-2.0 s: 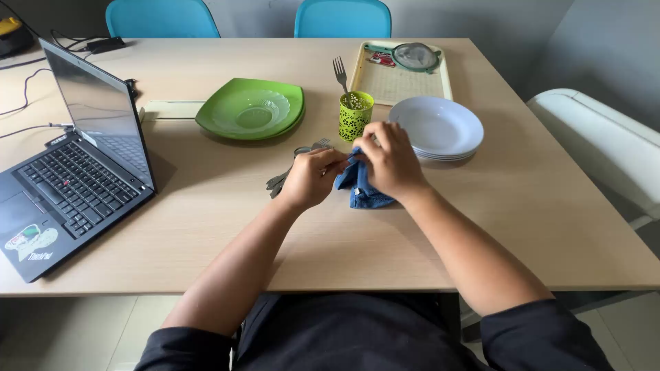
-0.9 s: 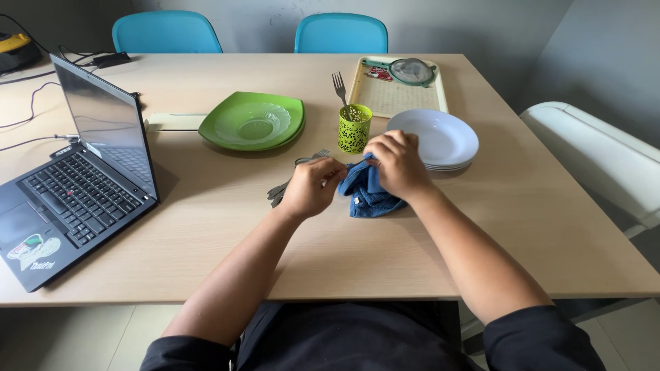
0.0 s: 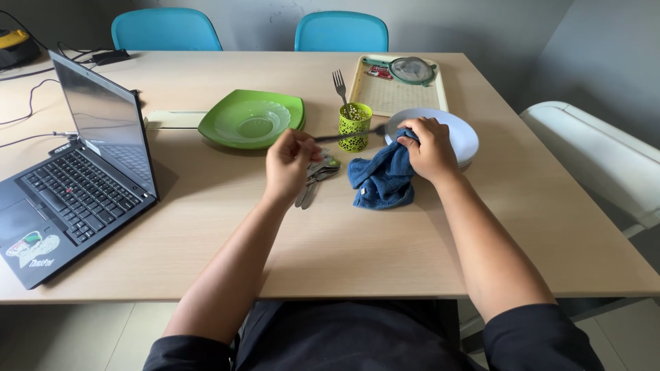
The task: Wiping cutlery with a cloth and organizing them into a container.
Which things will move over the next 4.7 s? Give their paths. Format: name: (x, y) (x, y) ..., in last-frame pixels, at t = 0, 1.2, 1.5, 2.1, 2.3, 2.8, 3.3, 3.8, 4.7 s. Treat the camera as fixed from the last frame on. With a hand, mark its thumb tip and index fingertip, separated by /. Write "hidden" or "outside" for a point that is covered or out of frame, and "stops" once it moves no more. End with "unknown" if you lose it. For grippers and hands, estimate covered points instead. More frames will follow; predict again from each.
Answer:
blue cloth: (383, 177) (379, 178) (369, 181) (368, 179) (367, 180) (366, 179) (360, 185) (360, 185) (368, 186)
metal fork: (342, 136) (341, 151) (348, 169) (348, 163) (347, 163) (348, 163) (343, 165) (345, 167) (351, 160)
left hand: (309, 140)/(312, 141) (330, 173)/(329, 169) (340, 180)/(339, 181) (339, 176)/(339, 182) (339, 177)/(338, 182) (338, 178)/(338, 183) (338, 176)/(336, 184) (340, 179)/(336, 182) (340, 177)/(337, 178)
right hand: (395, 137)/(398, 128) (381, 135)/(396, 129) (370, 145)/(369, 140) (365, 154)/(360, 144) (360, 160)/(354, 147) (365, 154)/(360, 136) (356, 166)/(350, 152) (356, 160)/(361, 150) (367, 152)/(364, 143)

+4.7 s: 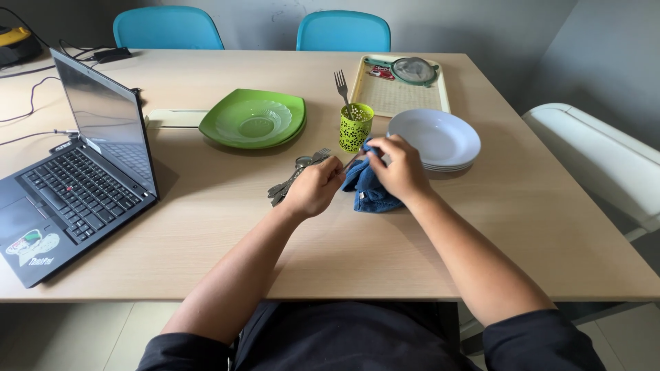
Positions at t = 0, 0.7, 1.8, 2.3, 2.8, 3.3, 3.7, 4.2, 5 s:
metal fork: (353, 160) (349, 163) (351, 158) (351, 157) (349, 163) (349, 163) (353, 167) (355, 168) (369, 164)
left hand: (342, 176)/(339, 177) (342, 178)/(339, 178) (341, 176)/(339, 176) (342, 177)/(338, 177) (341, 179)/(339, 178) (341, 182)/(338, 178) (343, 185)/(339, 180) (343, 186)/(339, 180) outside
right hand: (369, 152)/(367, 142) (354, 160)/(351, 152) (358, 159)/(355, 156) (358, 158)/(354, 156) (357, 163)/(352, 159) (358, 165)/(354, 160) (376, 153)/(372, 147) (375, 159)/(365, 139) (380, 160)/(381, 153)

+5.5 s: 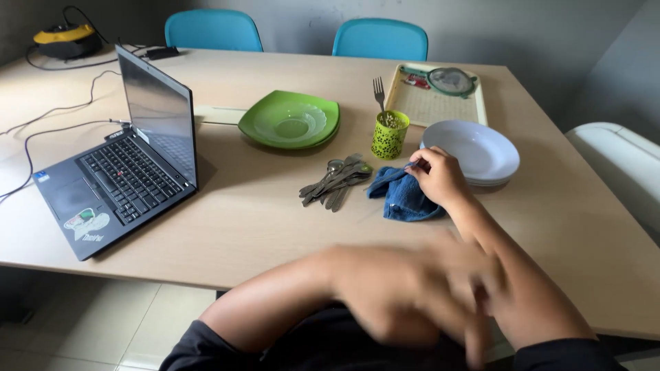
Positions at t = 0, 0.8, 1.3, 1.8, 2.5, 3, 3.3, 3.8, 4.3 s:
blue cloth: (403, 194) (405, 193) (398, 192) (409, 192) (401, 198) (383, 193) stops
metal fork: (398, 171) (385, 169) (380, 171) (369, 155) (337, 169) hidden hidden hidden hidden
metal fork: (382, 105) (382, 105) (382, 105) (382, 105) (382, 105) (382, 105) (382, 105) (382, 105) (366, 98)
green perforated cutlery holder: (389, 135) (389, 135) (389, 135) (389, 135) (389, 135) (377, 136) (371, 143) (365, 135) (378, 132)
left hand: (442, 329)/(476, 359) (370, 182)/(373, 184) (373, 182)/(373, 181) (350, 163)/(352, 163) (328, 171)/(325, 174) (326, 179)/(325, 176) (330, 176)/(326, 171) (335, 173)/(334, 166) (342, 170)/(340, 158)
right hand: (410, 169)/(412, 162) (406, 170)/(415, 138) (387, 164)/(383, 161) (418, 163)/(416, 156) (404, 172)/(399, 167) (367, 125)/(376, 117) (357, 126)/(369, 123) (354, 132)/(361, 119) (365, 125)/(362, 108)

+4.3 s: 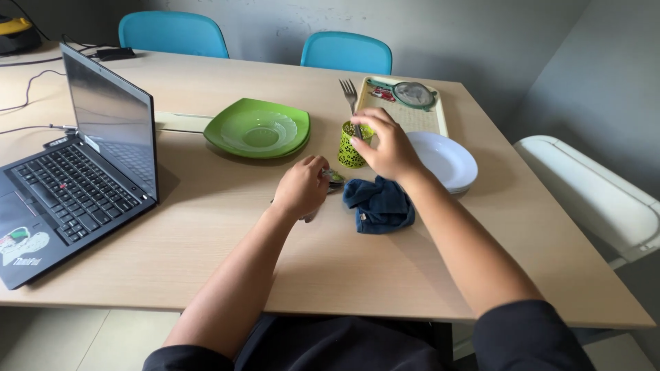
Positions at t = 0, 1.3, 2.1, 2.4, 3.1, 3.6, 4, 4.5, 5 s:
blue cloth: (378, 204) (378, 204) (381, 207) (393, 200) (392, 203) (391, 202) (388, 207) stops
metal fork: (354, 111) (359, 158) (347, 151) (356, 163) (377, 185) (379, 180) (376, 183) stops
left hand: (326, 182)/(324, 171) (353, 185)/(351, 176) (338, 178)/(338, 179) (344, 183)/(343, 184) (363, 196)/(361, 204) (364, 196)/(360, 203) stops
right hand: (352, 138)/(349, 121) (353, 207)/(354, 165) (381, 197)/(379, 186) (413, 170)/(399, 165) (387, 176)/(390, 164) (390, 172)/(397, 161) (382, 174)/(386, 170) (384, 172)/(388, 169) (389, 168)/(393, 165)

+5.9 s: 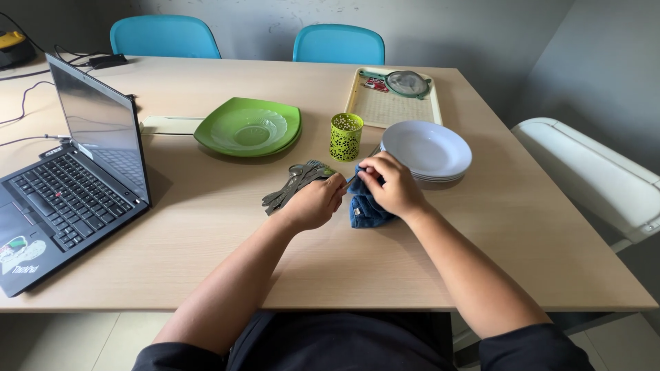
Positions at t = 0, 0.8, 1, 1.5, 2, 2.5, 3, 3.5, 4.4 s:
metal fork: (356, 176) (355, 181) (356, 180) (356, 180) (355, 178) (357, 176) (356, 175) (359, 173) (367, 164)
left hand: (343, 190)/(338, 194) (344, 196)/(338, 194) (342, 196)/(337, 194) (342, 196)/(337, 193) (344, 191)/(342, 189) (349, 197)/(357, 178) (347, 195)/(352, 190) stops
right hand: (360, 170)/(360, 164) (368, 167)/(368, 161) (377, 159)/(377, 154) (370, 164)/(371, 159) (364, 166)/(366, 162) (368, 162)/(369, 155) (364, 160)/(371, 149) (359, 171)/(360, 169) (357, 169)/(353, 175)

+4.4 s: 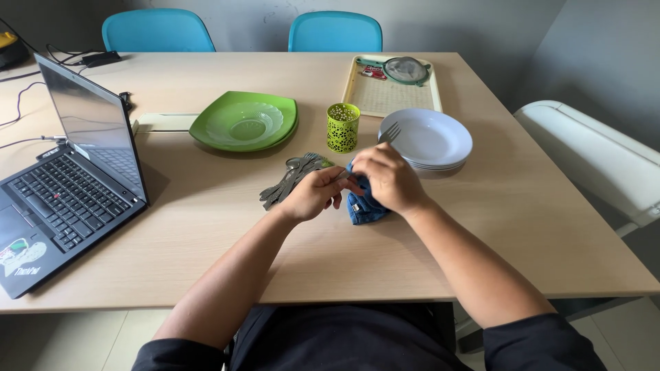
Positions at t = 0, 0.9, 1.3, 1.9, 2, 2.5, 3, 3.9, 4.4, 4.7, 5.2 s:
blue cloth: (364, 202) (365, 207) (378, 186) (378, 187) (376, 189) (378, 189) (381, 187) (376, 188) stops
metal fork: (366, 157) (373, 163) (364, 163) (367, 163) (365, 162) (366, 165) (362, 155) (366, 147) (362, 146) (357, 148) (338, 128)
left hand: (343, 181)/(356, 183) (347, 182)/(357, 185) (346, 183)/(356, 187) (344, 187)/(355, 190) (343, 187)/(353, 190) (342, 188)/(356, 189) (331, 173)/(346, 176) (332, 172)/(343, 177) (331, 166)/(328, 160) (328, 165)/(326, 163) (322, 159)/(325, 157)
right hand: (357, 163)/(352, 169) (360, 167)/(349, 179) (391, 140)/(390, 145) (397, 135)/(398, 135) (386, 142)/(387, 141) (392, 139)/(395, 138) (407, 138)/(409, 136) (385, 138)/(380, 147) (379, 144)/(375, 147) (378, 149)/(375, 134) (379, 174)/(373, 157)

